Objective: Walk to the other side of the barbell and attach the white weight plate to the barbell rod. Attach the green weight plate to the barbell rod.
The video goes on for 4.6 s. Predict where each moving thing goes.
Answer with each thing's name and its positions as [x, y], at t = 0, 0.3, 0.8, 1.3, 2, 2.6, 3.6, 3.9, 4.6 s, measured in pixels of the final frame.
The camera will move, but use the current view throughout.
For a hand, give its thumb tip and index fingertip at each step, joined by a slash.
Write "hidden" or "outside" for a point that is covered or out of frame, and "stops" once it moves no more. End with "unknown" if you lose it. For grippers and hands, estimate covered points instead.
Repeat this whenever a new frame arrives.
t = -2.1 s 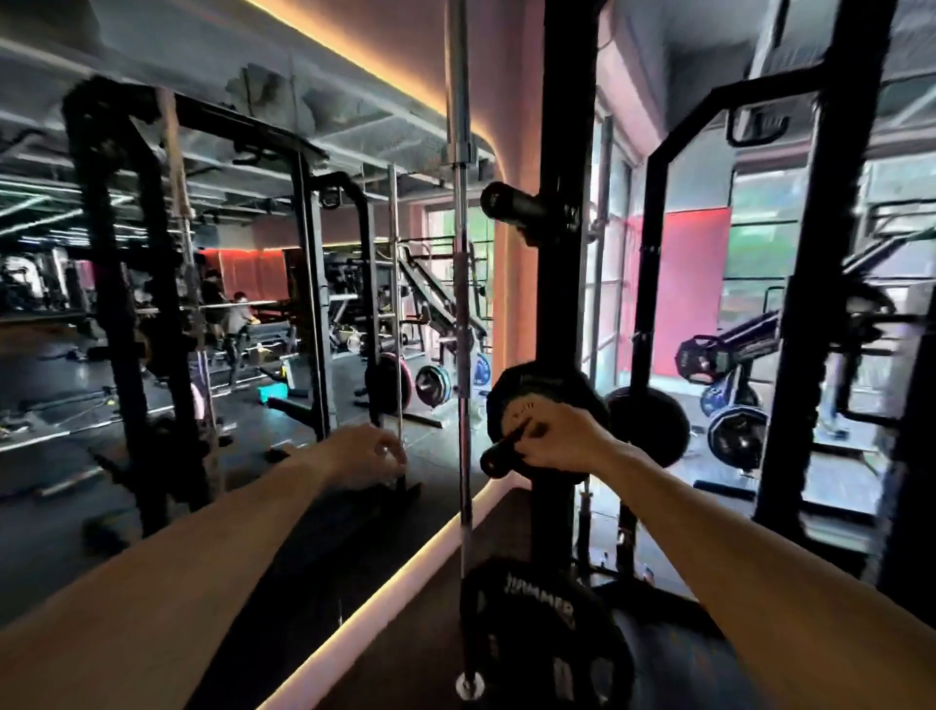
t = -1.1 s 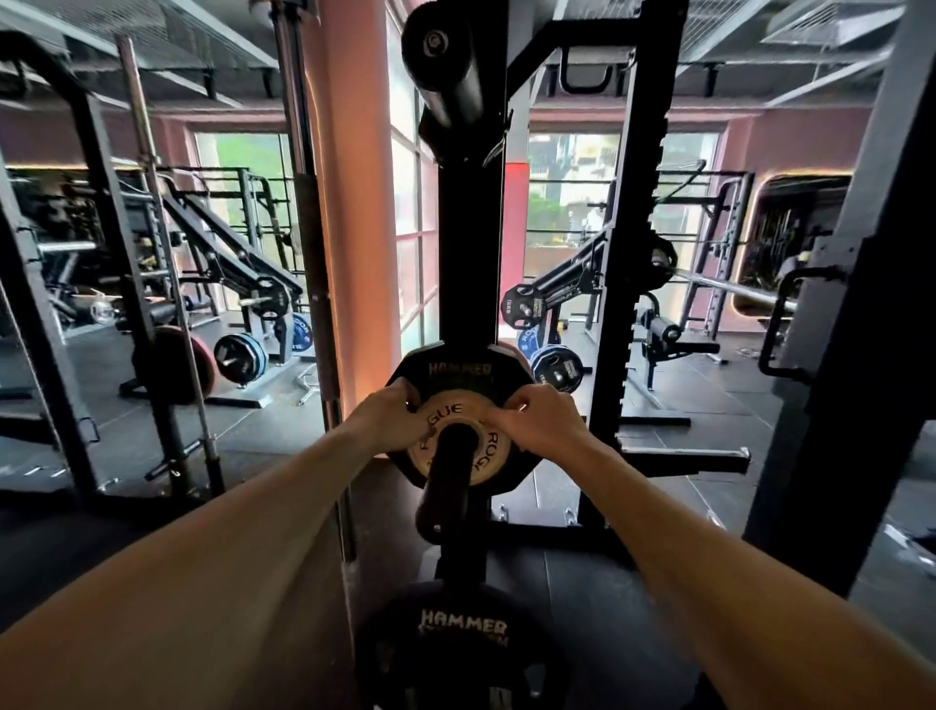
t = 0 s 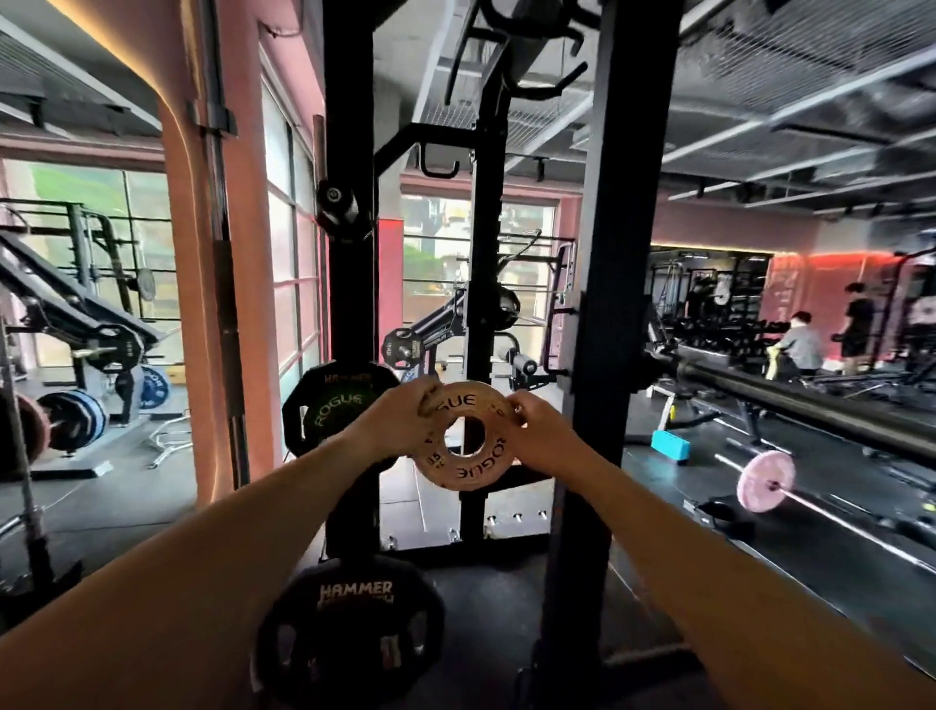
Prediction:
white weight plate: [465, 435] [658, 444] outside outside [909, 441] [735, 387] [704, 368] stops
left hand: [464, 415]/[455, 408] [636, 427]/[633, 414] outside outside [933, 427]/[915, 408] [747, 370]/[738, 343] [723, 336]/[711, 320] [706, 396]/[700, 393] [472, 493]/[469, 484]
right hand: [492, 411]/[504, 416] [679, 426]/[692, 428] outside outside outside [765, 381]/[758, 371] [799, 352]/[791, 347] [861, 365]/[854, 368] [635, 482]/[628, 475]

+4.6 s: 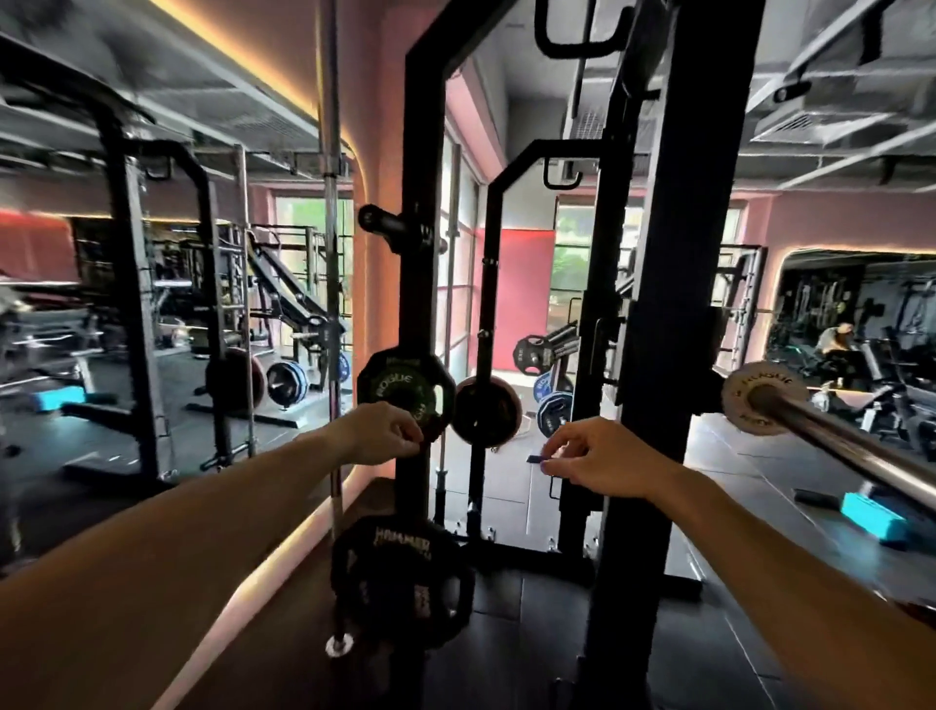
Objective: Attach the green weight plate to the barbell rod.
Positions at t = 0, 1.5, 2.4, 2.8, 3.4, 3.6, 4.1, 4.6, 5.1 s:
green weight plate: [402, 395] [367, 440] outside outside [852, 452] [799, 424] [758, 401] [768, 392] [768, 392]
left hand: [405, 450]/[410, 445] [346, 415]/[343, 410] outside/[930, 491] outside [830, 429]/[798, 367] [786, 402]/[745, 353] [751, 379]/[744, 379] [709, 383]/[704, 388] [537, 403]/[531, 411]
right hand: [530, 467]/[533, 462] [387, 433]/[400, 427] outside outside [898, 452]/[906, 429] [838, 425]/[846, 390] [796, 411]/[794, 390] [823, 385]/[821, 378] [644, 458]/[644, 449]

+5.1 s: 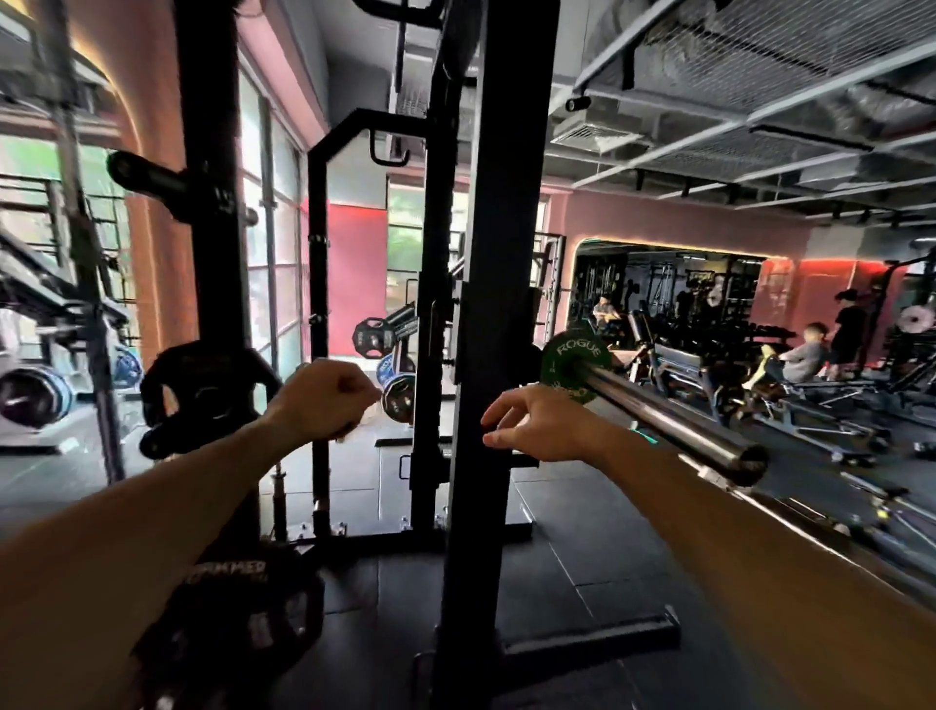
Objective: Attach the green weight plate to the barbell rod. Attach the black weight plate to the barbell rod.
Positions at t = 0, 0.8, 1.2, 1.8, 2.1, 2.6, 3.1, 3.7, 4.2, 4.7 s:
black 5 kg weight plate: [209, 403] [209, 403] [208, 404] [137, 481] [216, 475] [523, 510] [713, 476] [678, 455] [624, 431] [584, 401]
left hand: [376, 396]/[370, 404] [147, 352]/[147, 357] [163, 371]/[157, 394] [79, 421]/[44, 462] [145, 398]/[102, 450] [482, 420]/[438, 490] [739, 404]/[718, 441] [732, 395]/[714, 429] [658, 378]/[638, 408] [597, 354]/[580, 360]
right hand: [484, 439]/[484, 429] [226, 377]/[272, 363] [217, 362]/[247, 382] [167, 425]/[193, 454] [261, 402]/[298, 445] [613, 442]/[652, 531] [832, 415]/[862, 481] [786, 399]/[804, 446] [720, 377]/[737, 406] [651, 349]/[649, 360]

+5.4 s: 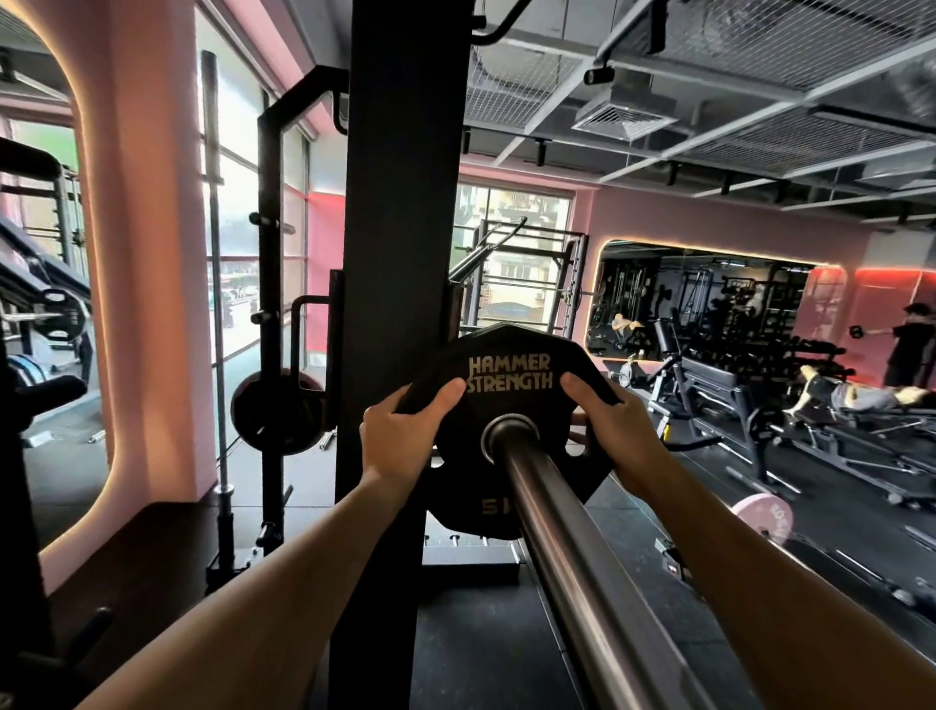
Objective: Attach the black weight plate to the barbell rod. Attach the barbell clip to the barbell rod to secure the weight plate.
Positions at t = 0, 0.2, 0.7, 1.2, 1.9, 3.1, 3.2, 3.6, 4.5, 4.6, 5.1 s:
left hand: [460, 385]/[452, 393] [461, 381]/[453, 391] [408, 409]/[361, 392] outside outside outside outside outside outside unknown
right hand: [560, 379]/[559, 379] [557, 380]/[559, 383] [595, 385]/[607, 377] [314, 469]/[331, 448] outside outside outside outside unknown

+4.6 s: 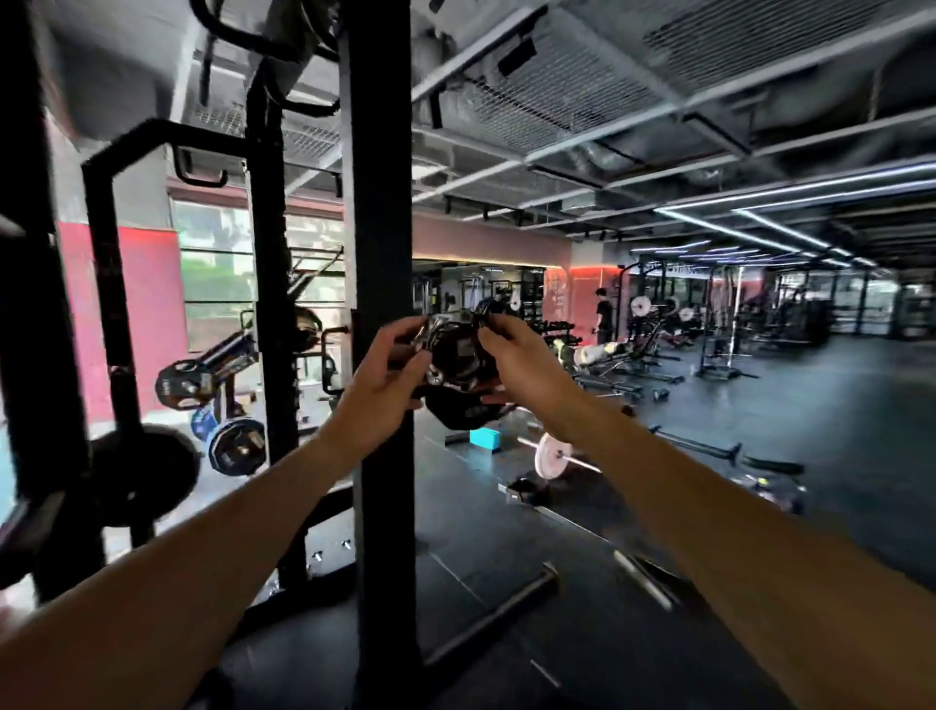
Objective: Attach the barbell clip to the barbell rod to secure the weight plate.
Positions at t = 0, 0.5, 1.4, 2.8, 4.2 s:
black barbell clip: [456, 350] [661, 411] [573, 402] [486, 379] [487, 376]
left hand: [421, 357]/[424, 322] [640, 415]/[640, 383] [572, 419]/[568, 385] [477, 395]/[477, 365] [479, 397]/[477, 368]
right hand: [482, 326]/[474, 319] [680, 392]/[668, 384] [590, 395]/[579, 387] [494, 367]/[488, 360] [500, 359]/[495, 372]

